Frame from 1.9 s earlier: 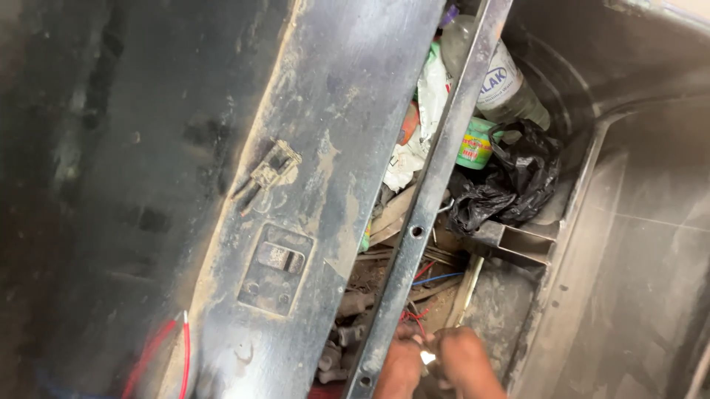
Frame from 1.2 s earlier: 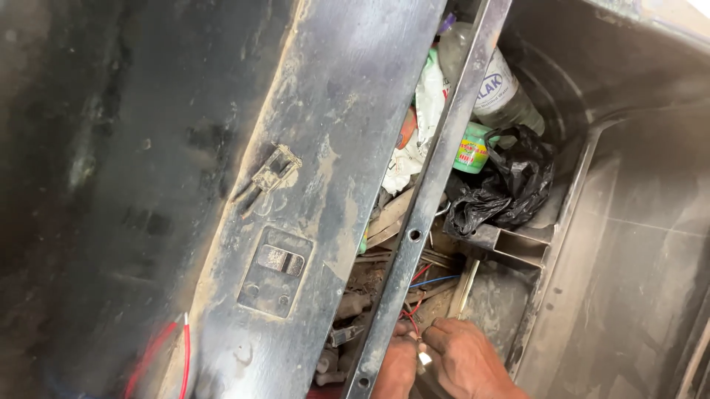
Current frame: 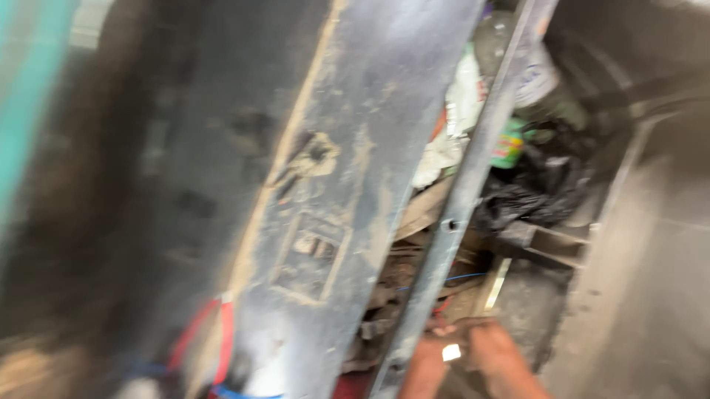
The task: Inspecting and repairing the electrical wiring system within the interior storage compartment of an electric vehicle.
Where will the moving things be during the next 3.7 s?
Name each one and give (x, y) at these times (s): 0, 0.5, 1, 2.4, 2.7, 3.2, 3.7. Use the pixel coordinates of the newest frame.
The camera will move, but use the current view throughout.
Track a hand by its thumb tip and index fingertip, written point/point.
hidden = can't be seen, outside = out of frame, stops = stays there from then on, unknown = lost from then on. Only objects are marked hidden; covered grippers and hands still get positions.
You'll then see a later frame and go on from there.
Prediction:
black electrical tape roll: hidden hidden hidden hidden (479, 362) (463, 348) (478, 359)
red wire bundle with connector: (442, 316) (452, 309) (435, 329) (425, 331) (426, 319) stops
left hand: (456, 328)/(449, 316) (448, 325)/(429, 306) outside/(400, 371) (431, 336)/(432, 338) (426, 335)/(426, 328) (438, 333)/(435, 336) (435, 336)/(429, 337)
right hand: (463, 339)/(451, 337) (518, 337)/(516, 333) outside unknown

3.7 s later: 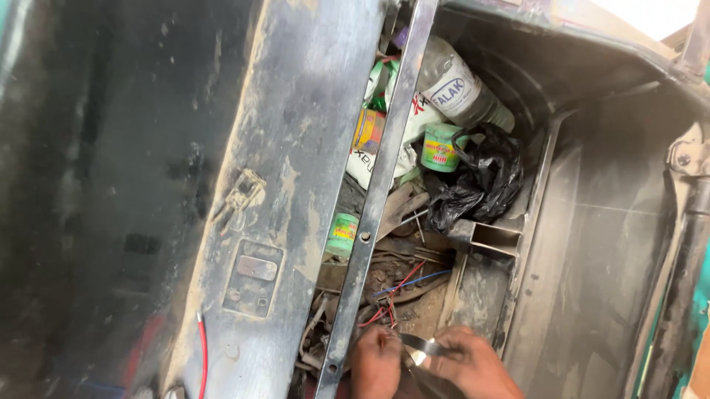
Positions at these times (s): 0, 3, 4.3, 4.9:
black electrical tape roll: (433, 348) (407, 331) (417, 336) (399, 325)
left hand: (396, 334)/(391, 337) (393, 374)/(388, 367) (395, 341)/(390, 347) (395, 342)/(390, 334)
right hand: (435, 358)/(434, 347) (432, 318)/(451, 293) (418, 322)/(418, 328) (392, 326)/(395, 330)

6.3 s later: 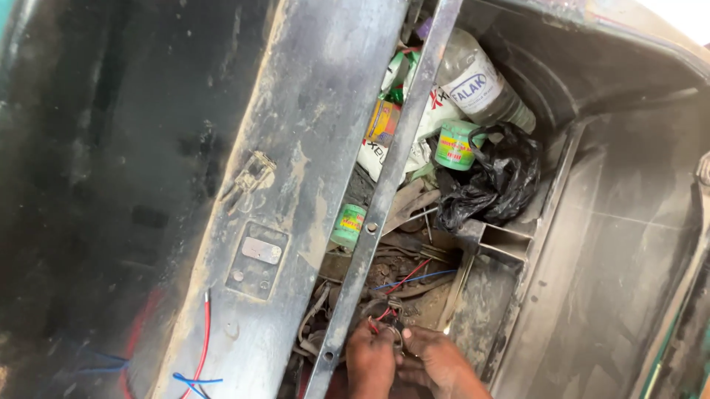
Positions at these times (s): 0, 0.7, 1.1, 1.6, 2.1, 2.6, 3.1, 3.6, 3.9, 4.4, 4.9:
black electrical tape roll: (408, 349) (398, 353) (398, 358) (395, 343) (419, 338) (383, 321) (378, 313) (395, 340) (408, 356) (408, 354) hidden
red wire bundle with connector: (384, 318) (393, 330) (386, 327) (386, 320) (396, 322) (390, 309) (390, 303) (387, 320) (391, 325) (399, 319) (395, 329)
left hand: (388, 332)/(389, 334) (387, 333)/(387, 332) (380, 336)/(384, 341) (386, 335)/(390, 336) (395, 343)/(395, 344) (397, 338)/(391, 342) (399, 339)/(386, 331) (385, 332)/(377, 338) (380, 341)/(386, 345) (391, 324)/(394, 327) (404, 314)/(400, 322)
right hand: (405, 333)/(399, 337) (388, 356)/(392, 357) (393, 354)/(393, 342) (391, 333)/(398, 335) (431, 310)/(417, 321) (396, 301)/(411, 316) (391, 307)/(393, 316) (396, 336)/(388, 334) (400, 344)/(398, 345) (404, 342)/(398, 342) (400, 333)/(394, 339)

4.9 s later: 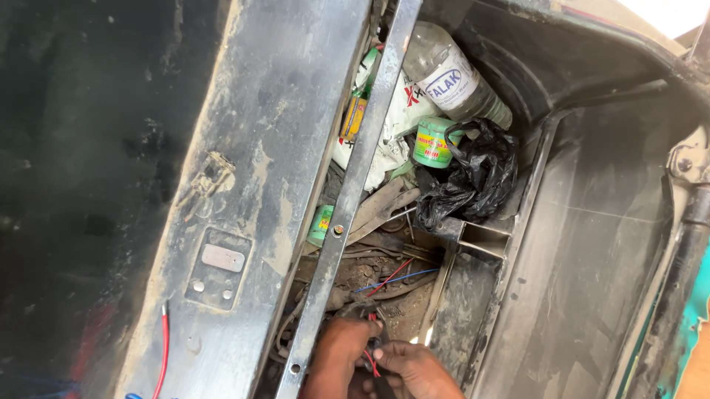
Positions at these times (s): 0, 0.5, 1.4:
red wire bundle with connector: (373, 344) (377, 364) (382, 332)
left hand: (383, 328)/(379, 336) (389, 288)/(382, 289) (396, 337)/(393, 347)
right hand: (379, 349)/(372, 354) (372, 364)/(374, 368) (397, 378)/(401, 360)

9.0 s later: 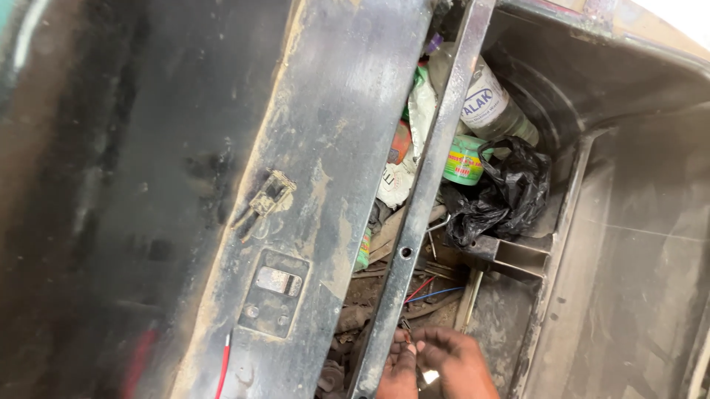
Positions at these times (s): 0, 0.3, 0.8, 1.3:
left hand: (408, 379)/(403, 365) (416, 350)/(413, 345) (409, 348)/(407, 345) (392, 349)/(390, 343)
right hand: (422, 346)/(420, 340) (423, 350)/(422, 314) (423, 343)/(420, 325) (425, 339)/(420, 328)

